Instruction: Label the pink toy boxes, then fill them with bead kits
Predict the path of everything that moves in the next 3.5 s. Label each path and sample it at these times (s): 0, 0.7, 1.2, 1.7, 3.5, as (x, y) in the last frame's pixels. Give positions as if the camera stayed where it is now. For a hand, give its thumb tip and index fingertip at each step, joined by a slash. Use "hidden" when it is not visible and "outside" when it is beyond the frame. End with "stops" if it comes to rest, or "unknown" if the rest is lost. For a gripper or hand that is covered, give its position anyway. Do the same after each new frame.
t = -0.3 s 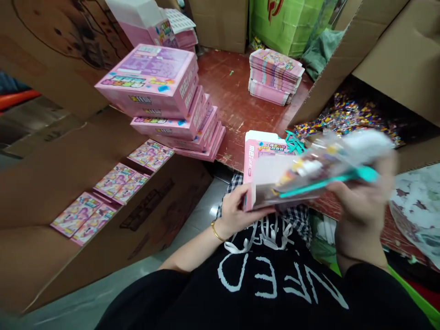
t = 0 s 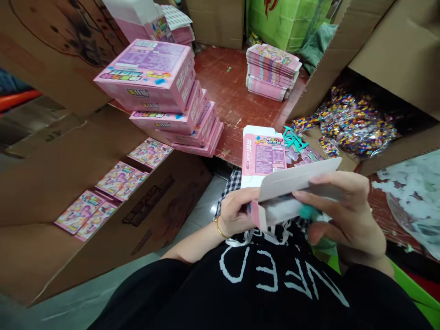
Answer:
pink toy box: (285, 200) (268, 213) (269, 211) (249, 144) (156, 49)
stack of pink toy boxes: (168, 105) (168, 105) (168, 105) (168, 105) (182, 104)
left hand: (272, 217)/(264, 192) (270, 184)/(256, 171) (273, 188)/(264, 181) (152, 159)/(146, 149) unknown

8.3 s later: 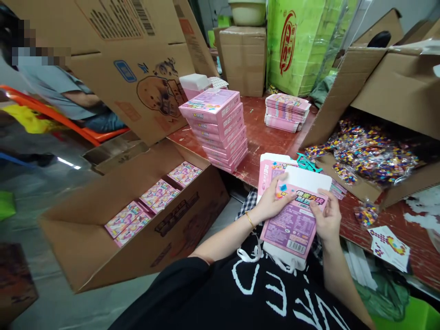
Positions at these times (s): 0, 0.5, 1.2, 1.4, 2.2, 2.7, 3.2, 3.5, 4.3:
pink toy box: (294, 216) (289, 229) (289, 231) (288, 231) (293, 229) (296, 228) (295, 228) (302, 205) (300, 243)
left hand: (295, 195)/(291, 185) (293, 191)/(288, 190) (302, 208)/(294, 202) (297, 204)/(292, 206) (222, 130)/(196, 109) (231, 154)/(202, 144) (233, 163)/(203, 152) (273, 199)/(255, 157) (285, 229)/(296, 218)
right hand: (314, 202)/(318, 193) (309, 201)/(309, 203) (306, 211)/(307, 210) (305, 219)/(304, 208) (315, 212)/(316, 204) (316, 211)/(317, 203) (316, 212)/(317, 204) (309, 210)/(325, 187) (324, 208)/(306, 211)

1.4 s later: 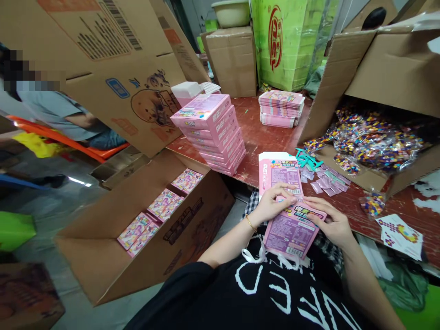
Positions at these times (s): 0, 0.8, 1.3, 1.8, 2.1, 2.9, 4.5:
pink toy box: (292, 229) (298, 226) (300, 226) (299, 225) (303, 202) (304, 241) (279, 171)
left hand: (297, 202)/(292, 204) (216, 135)/(188, 117) (229, 157)/(199, 150) (233, 166)/(201, 158) (272, 199)/(250, 159) (287, 228)/(297, 217) (277, 174)/(263, 154)
right hand: (307, 216)/(305, 206) (317, 209)/(317, 200) (319, 207)/(319, 199) (318, 207)/(319, 199) (308, 208)/(323, 182) (324, 205)/(307, 208) (325, 137)/(322, 139)

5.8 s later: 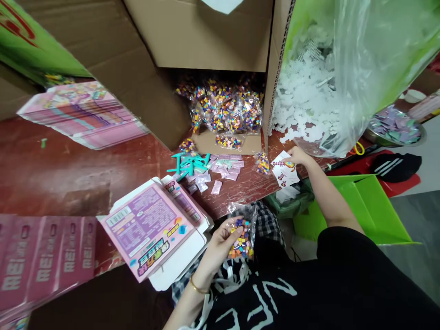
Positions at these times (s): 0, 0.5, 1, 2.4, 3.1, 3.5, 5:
pink toy box: (149, 229) (149, 229) (149, 229) (149, 229) (146, 231) (168, 274) hidden
bag of colorful beads: (240, 235) (240, 229) (236, 223) (238, 240) (123, 178) hidden hidden
white pattern card: hidden (287, 134) hidden (219, 227) (101, 169) (93, 243) (129, 274)
teal plastic tool: hidden hidden hidden (224, 213) (106, 163) (111, 221) (157, 254)
left hand: (244, 227)/(242, 217) (243, 222)/(242, 211) (230, 218)/(232, 213) (225, 238)/(231, 218) (159, 246)/(86, 256) (141, 269)/(116, 256) unknown
right hand: (281, 162)/(287, 161) (285, 125)/(289, 129) unknown

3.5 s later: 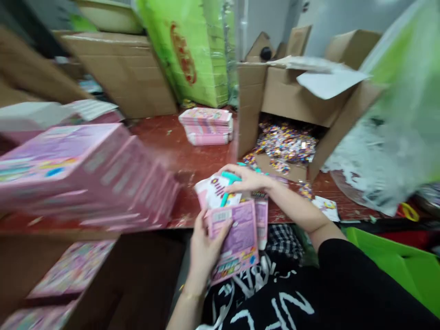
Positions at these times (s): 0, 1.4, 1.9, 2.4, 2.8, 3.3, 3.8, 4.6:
pink toy box: (232, 240) hidden hidden (257, 260) (262, 271) (249, 264) (250, 267) (224, 216)
white pattern card: (219, 192) (233, 217) (237, 217) (246, 221) hidden hidden hidden hidden
teal plastic tool: (230, 183) (246, 214) (249, 214) (264, 216) hidden hidden hidden hidden
right hand: (223, 192)/(216, 176) (248, 228)/(240, 202) (258, 247)/(247, 218) (262, 229)/(270, 228) (260, 236)/(251, 242) (267, 238)/(260, 219) (253, 238)/(253, 226) (258, 194)/(253, 183)

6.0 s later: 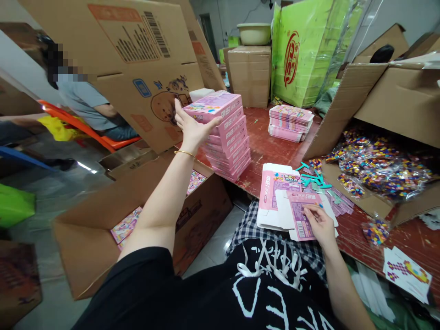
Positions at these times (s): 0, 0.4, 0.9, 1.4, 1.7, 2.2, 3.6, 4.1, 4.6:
pink toy box: (221, 126) (216, 124) (209, 122) (209, 123) (210, 122) (212, 123) (219, 94) (213, 85) (231, 86)
pink toy box: (212, 107) (211, 108) (207, 104) (212, 108) (214, 106) (216, 107) (214, 83) (210, 76) (235, 77)
stack of pink toy boxes: (225, 142) (222, 140) (217, 136) (218, 136) (218, 135) (220, 135) (221, 107) (217, 97) (234, 97)
flat pink box blank: (309, 213) (309, 213) (309, 213) (309, 213) (309, 213) (309, 213) (309, 213) (309, 213) (316, 192)
left hand: (219, 122)/(172, 94) (239, 172)/(211, 161) (233, 173)/(208, 161) (238, 177)/(210, 164) (237, 176)/(211, 163) (235, 176)/(211, 164) (237, 144)/(217, 134) (233, 134)/(214, 126) unknown
right hand: (305, 210)/(303, 208) (294, 217)/(299, 207) (280, 226)/(287, 208) (279, 232)/(286, 205) (286, 232)/(287, 201) (286, 228)/(286, 196) (296, 219)/(286, 197) unknown

